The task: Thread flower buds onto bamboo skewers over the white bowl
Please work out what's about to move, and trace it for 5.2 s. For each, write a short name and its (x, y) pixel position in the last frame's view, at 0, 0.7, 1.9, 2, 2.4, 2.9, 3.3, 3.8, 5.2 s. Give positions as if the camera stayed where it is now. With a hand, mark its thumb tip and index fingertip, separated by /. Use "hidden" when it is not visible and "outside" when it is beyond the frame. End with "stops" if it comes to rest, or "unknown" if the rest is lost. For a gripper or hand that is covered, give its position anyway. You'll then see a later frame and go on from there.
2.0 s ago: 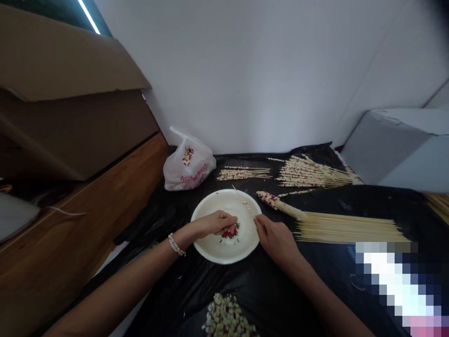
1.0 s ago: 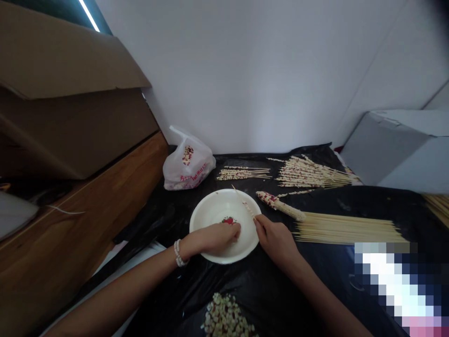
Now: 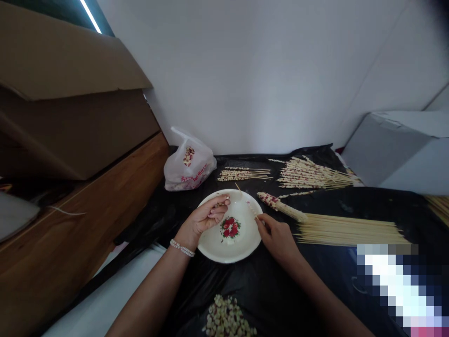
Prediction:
bamboo skewer threaded with flower buds: (257, 216) (251, 222) (243, 234) (242, 234) (244, 235) (241, 239) (240, 240) (243, 237) (247, 233)
handful of small flower buds: (217, 206) hidden (205, 202) (204, 204) (206, 203) (211, 202) (213, 203) (217, 204) hidden
left hand: (227, 199)/(225, 199) (219, 197)/(220, 194) (217, 195)/(217, 192) (217, 194)/(217, 192) (221, 196)/(220, 193) (214, 191)/(218, 193) (215, 193)/(215, 195) (222, 195)/(219, 199) unknown
right hand: (259, 220)/(254, 222) (251, 225)/(245, 229) (242, 236)/(238, 243) (242, 236)/(238, 244) (242, 235)/(238, 243) (242, 242)/(235, 242) (241, 245)/(235, 245) (243, 240)/(237, 240) (249, 238)/(242, 238)

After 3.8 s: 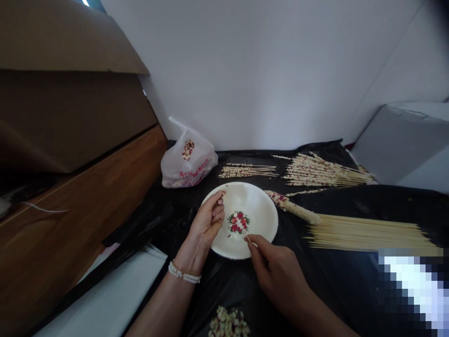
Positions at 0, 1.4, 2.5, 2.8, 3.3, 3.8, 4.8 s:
handful of small flower buds: (220, 202) hidden (215, 211) stops
right hand: (250, 244)/(242, 244) (257, 241)/(248, 241) (244, 250)/(243, 263) stops

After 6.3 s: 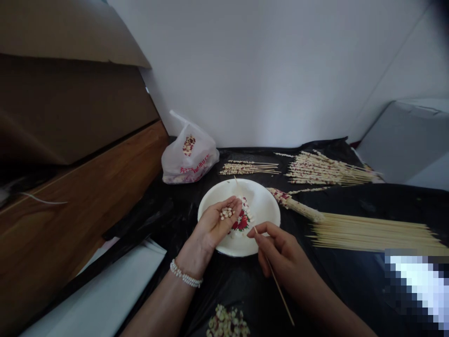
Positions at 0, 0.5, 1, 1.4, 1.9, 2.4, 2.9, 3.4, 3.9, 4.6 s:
bamboo skewer threaded with flower buds: (256, 231) (254, 233) (251, 240) (247, 246) (248, 246) (248, 246) (249, 244) (248, 245) (248, 246) (252, 239)
handful of small flower buds: (227, 213) (228, 211) (220, 208) (218, 207) (217, 207) (217, 207) (219, 206) (218, 208) (222, 209) (227, 212)
left hand: (235, 203)/(237, 196) (235, 204)/(234, 189) (223, 194)/(223, 186) (220, 192)/(221, 185) (222, 193)/(220, 184) (221, 193)/(220, 186) (223, 193)/(222, 187) (218, 188)/(220, 189) unknown
right hand: (253, 233)/(247, 238) (251, 235)/(246, 240) (246, 239)/(243, 251) (243, 245)/(239, 256) (243, 244)/(240, 256) (244, 246)/(240, 257) (247, 244)/(241, 254) (243, 243)/(240, 255) (243, 246)/(239, 257) (248, 239)/(245, 246)

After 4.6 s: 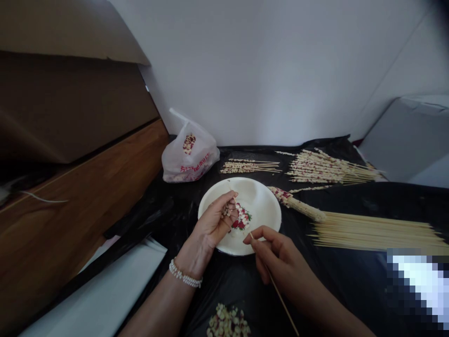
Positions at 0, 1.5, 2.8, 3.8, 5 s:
handful of small flower buds: (227, 211) (222, 210) (220, 209) stops
left hand: (237, 193)/(233, 195) (226, 200)/(228, 189) (228, 201)/(227, 187) (222, 193)/(224, 186) (223, 194)/(220, 183)
right hand: (249, 237)/(245, 245) (251, 233)/(247, 241) (246, 238)/(246, 254) (245, 239)/(245, 254) (243, 244)/(240, 256)

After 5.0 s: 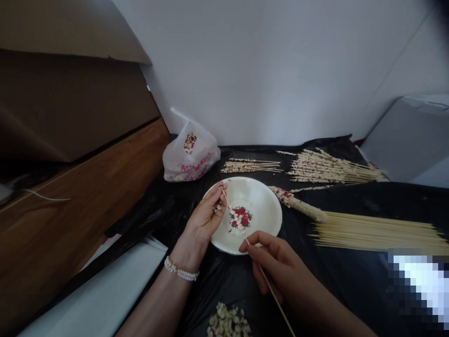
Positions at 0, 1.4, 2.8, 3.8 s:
bamboo skewer threaded with flower buds: (249, 243) (249, 243) (250, 241) (255, 234)
left hand: (224, 194)/(221, 182) (224, 193)/(220, 182) (231, 195)/(230, 188) (235, 204)/(236, 197)
right hand: (244, 243)/(241, 255) (244, 243)/(240, 255) (246, 240)/(247, 253) (250, 234)/(252, 249)

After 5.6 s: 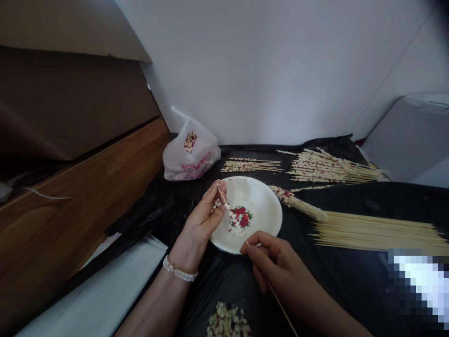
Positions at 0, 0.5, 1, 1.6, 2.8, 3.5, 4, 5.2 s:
bamboo skewer threaded with flower buds: (248, 245) (249, 243) (249, 244) (249, 242) (256, 233) (254, 235) (253, 236) (248, 244)
handful of small flower buds: (217, 204) (218, 205) (219, 205) (221, 206) hidden (226, 213) (222, 209) (217, 206)
left hand: (221, 189)/(217, 179) (222, 188)/(219, 178) (225, 188)/(222, 179) (222, 186)/(225, 185) unknown
right hand: (242, 243)/(242, 261) (243, 241)/(243, 258) (244, 242)/(243, 258) (244, 241)/(244, 255) (251, 232)/(252, 245) (250, 235)/(252, 251) (249, 236)/(251, 251) (242, 242)/(243, 260)

